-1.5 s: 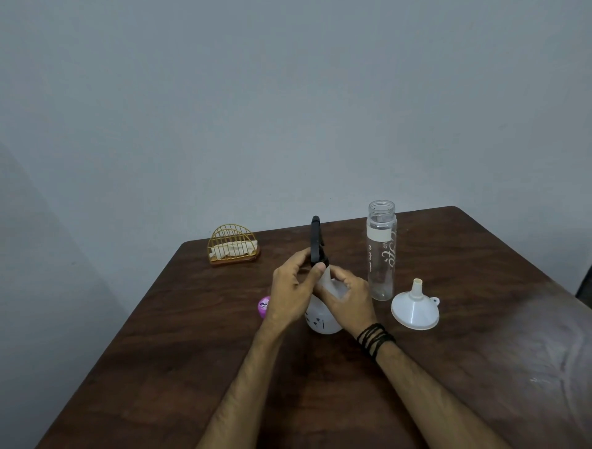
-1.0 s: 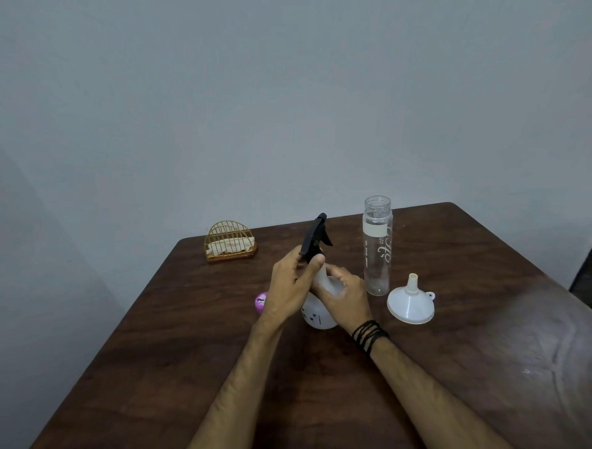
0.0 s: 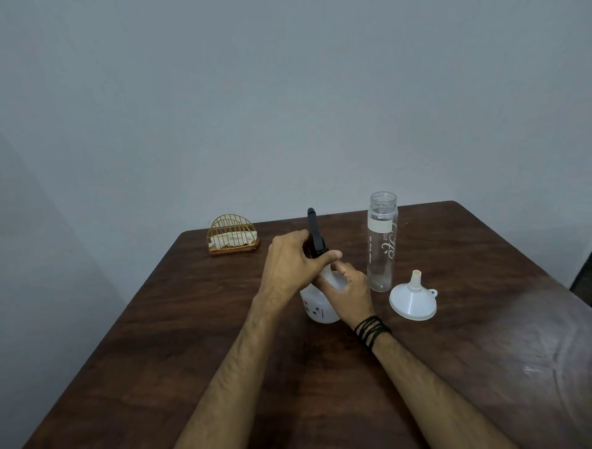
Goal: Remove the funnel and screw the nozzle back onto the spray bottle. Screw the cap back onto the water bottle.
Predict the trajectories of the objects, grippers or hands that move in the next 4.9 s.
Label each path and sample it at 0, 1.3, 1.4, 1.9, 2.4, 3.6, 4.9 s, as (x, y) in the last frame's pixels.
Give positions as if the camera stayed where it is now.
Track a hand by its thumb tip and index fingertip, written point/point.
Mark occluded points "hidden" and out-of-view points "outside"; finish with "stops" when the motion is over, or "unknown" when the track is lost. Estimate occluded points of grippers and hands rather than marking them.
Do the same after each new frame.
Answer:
white spray bottle: (321, 298) (322, 297) (322, 297) (322, 298) (322, 299) (308, 291) (250, 299)
black trigger spray nozzle: (315, 232) (317, 234) (321, 232) (327, 234) (327, 237) (303, 231) (240, 243)
purple bottle cap: (263, 295) (263, 295) (263, 295) (263, 295) (263, 295) (263, 295) (335, 254)
left hand: (342, 250)/(318, 249) (326, 257)/(324, 244) (323, 255)/(325, 242) (320, 256)/(327, 248) (323, 255)/(327, 249) (316, 253)/(314, 252) (309, 275)/(302, 255)
right hand: (312, 276)/(320, 272) (311, 275)/(317, 262) (311, 275)/(317, 263) (312, 274)/(316, 261) (312, 275)/(316, 264) (327, 277)/(318, 261) (329, 257)/(334, 240)

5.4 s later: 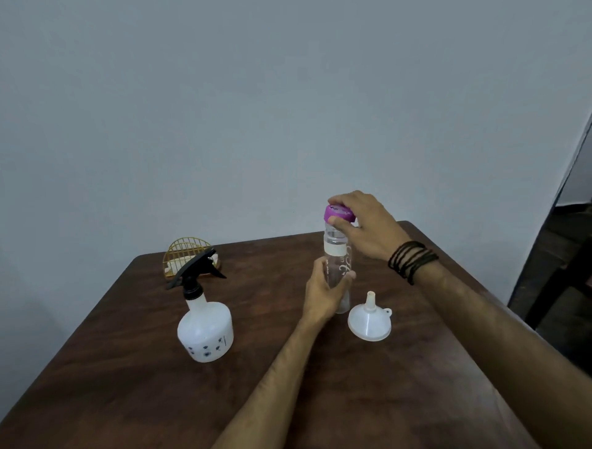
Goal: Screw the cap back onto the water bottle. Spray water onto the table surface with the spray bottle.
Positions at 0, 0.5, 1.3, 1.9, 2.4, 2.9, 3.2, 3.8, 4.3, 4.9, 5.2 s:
purple bottle cap: (339, 214) (331, 222) (330, 223) (330, 223) (329, 223) (332, 225) (330, 223) (333, 224) (330, 222) (332, 198) (340, 186)
clear water bottle: (338, 262) (333, 266) (332, 265) (332, 265) (332, 265) (333, 266) (332, 266) (334, 266) (332, 261) (333, 234) (341, 218)
white plastic funnel: (370, 320) (370, 320) (370, 320) (370, 320) (370, 320) (370, 320) (370, 320) (370, 320) (365, 315) (375, 256) (377, 241)
left hand: (356, 273)/(337, 259) (347, 275)/(335, 260) (346, 275)/(335, 261) (346, 275)/(333, 261) (345, 275)/(333, 262) (346, 276)/(333, 266) (347, 274)/(331, 264) (350, 277)/(330, 268) (348, 295)/(329, 278) (346, 264)/(328, 252) (351, 244)/(335, 242)
right hand: (332, 219)/(332, 202) (311, 234)/(340, 211) (324, 234)/(324, 197) (319, 237)/(333, 215) (320, 232)/(327, 217) (323, 231)/(327, 214) (310, 229)/(337, 217) (316, 229)/(339, 215) (353, 317)/(364, 294) (365, 258)/(380, 245) (369, 241)/(384, 233)

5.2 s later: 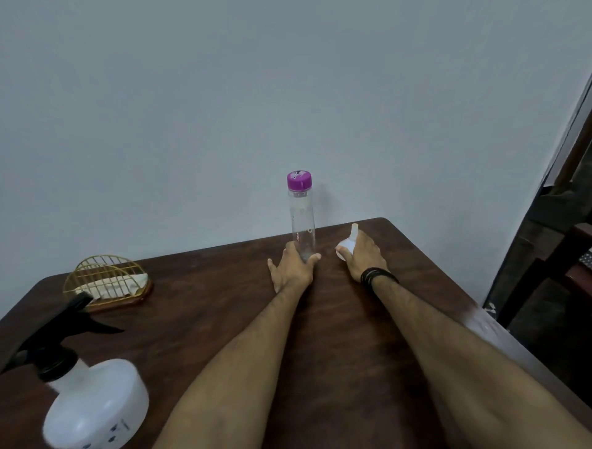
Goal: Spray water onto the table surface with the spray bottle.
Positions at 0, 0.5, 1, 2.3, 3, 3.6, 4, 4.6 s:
white spray bottle: (96, 405) (96, 405) (96, 405) (103, 399) (213, 370) (313, 385) (347, 414) (352, 421)
black trigger spray nozzle: (56, 336) (56, 336) (56, 336) (68, 321) (189, 295) (224, 327) (239, 366) (240, 373)
left hand: (318, 252)/(298, 248) (316, 266)/(279, 251) (305, 292)/(280, 275) (110, 395)/(24, 399) (231, 405)/(189, 347) (335, 414)/(291, 383) (365, 441)/(336, 426) outside/(338, 433)
right hand: (339, 246)/(356, 235) (332, 246)/(361, 218) (332, 268)/(338, 255) (32, 398)/(97, 305) (140, 348)/(163, 311) (200, 352)/(223, 367) (222, 402)/(261, 407) (224, 422)/(257, 422)

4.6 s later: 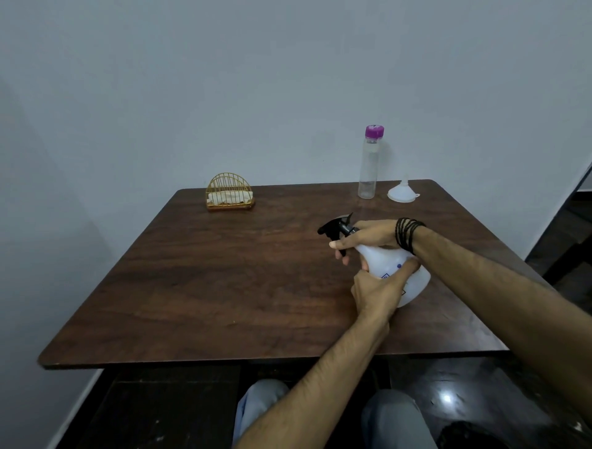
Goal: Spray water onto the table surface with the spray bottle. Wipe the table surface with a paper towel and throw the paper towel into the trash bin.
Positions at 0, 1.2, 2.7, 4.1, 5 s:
white spray bottle: (396, 272) (255, 259) (187, 251) stops
black trigger spray nozzle: (337, 229) (233, 203) (159, 201) stops
white paper towel: (229, 197) (229, 197) (229, 197) (246, 186) (287, 169)
gold wire napkin holder: (229, 193) (229, 193) (229, 193) (229, 193) (265, 190)
left hand: (416, 260)/(388, 269) (274, 264)/(231, 241) (241, 229)/(229, 219) (241, 228)/(230, 219) (272, 206)/(263, 197)
right hand: (330, 245)/(342, 258) (231, 236)/(236, 230) (266, 188)/(264, 184) (259, 167)/(257, 167) (300, 142)/(299, 145)

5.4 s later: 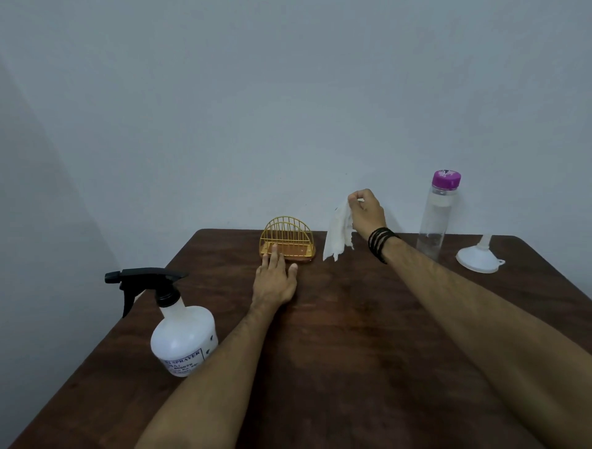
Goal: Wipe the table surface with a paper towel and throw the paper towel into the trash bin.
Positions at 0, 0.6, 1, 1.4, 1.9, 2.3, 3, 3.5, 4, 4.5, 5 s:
white paper towel: (339, 232) (333, 258) (319, 279) (331, 315) (352, 364) (346, 338) (324, 339) (315, 304) (295, 329) (293, 307) (321, 324)
left hand: (294, 264)/(279, 253) (336, 262)/(328, 262) (304, 264)/(305, 267) (313, 299)/(313, 297) (327, 357)/(322, 333) (327, 360)/(322, 329) (290, 334)/(288, 305) (288, 330)/(286, 305) (285, 329)/(281, 302) stops
right hand: (353, 196)/(350, 200) (335, 216)/(334, 221) (336, 241)/(338, 254) (342, 291)/(339, 288) (366, 331)/(360, 315) (338, 355)/(340, 321) (314, 360)/(303, 328) (318, 292)/(316, 286) (305, 332)/(299, 324) (305, 302)/(292, 296) (328, 321)/(317, 316)

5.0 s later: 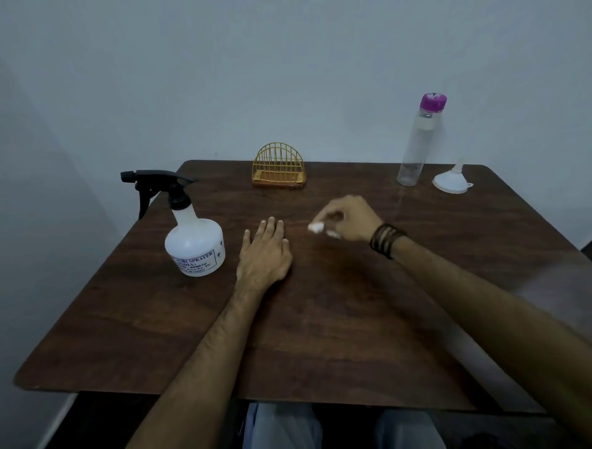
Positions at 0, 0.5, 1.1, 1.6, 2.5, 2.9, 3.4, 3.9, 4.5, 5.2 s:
white paper towel: (319, 228) (317, 236) (348, 260) (312, 237) (278, 241) (286, 213) (331, 203) (336, 235) (337, 243) (313, 205)
left hand: (285, 238)/(278, 218) (283, 237)/(276, 218) (284, 238)/(275, 220) (277, 240)/(268, 222) (272, 239)/(261, 221) (271, 240)/(261, 220) (272, 240)/(262, 220) (273, 242)/(261, 223) (296, 244)/(277, 225) (299, 239)/(276, 219)
right hand: (324, 228)/(314, 224) (314, 241)/(312, 237) (353, 260)/(344, 259) (311, 232)/(308, 228) (282, 238)/(275, 238) (292, 211)/(286, 210) (337, 204)/(332, 202) (343, 238)/(336, 235) (346, 246)/(338, 242) (318, 209)/(312, 205)

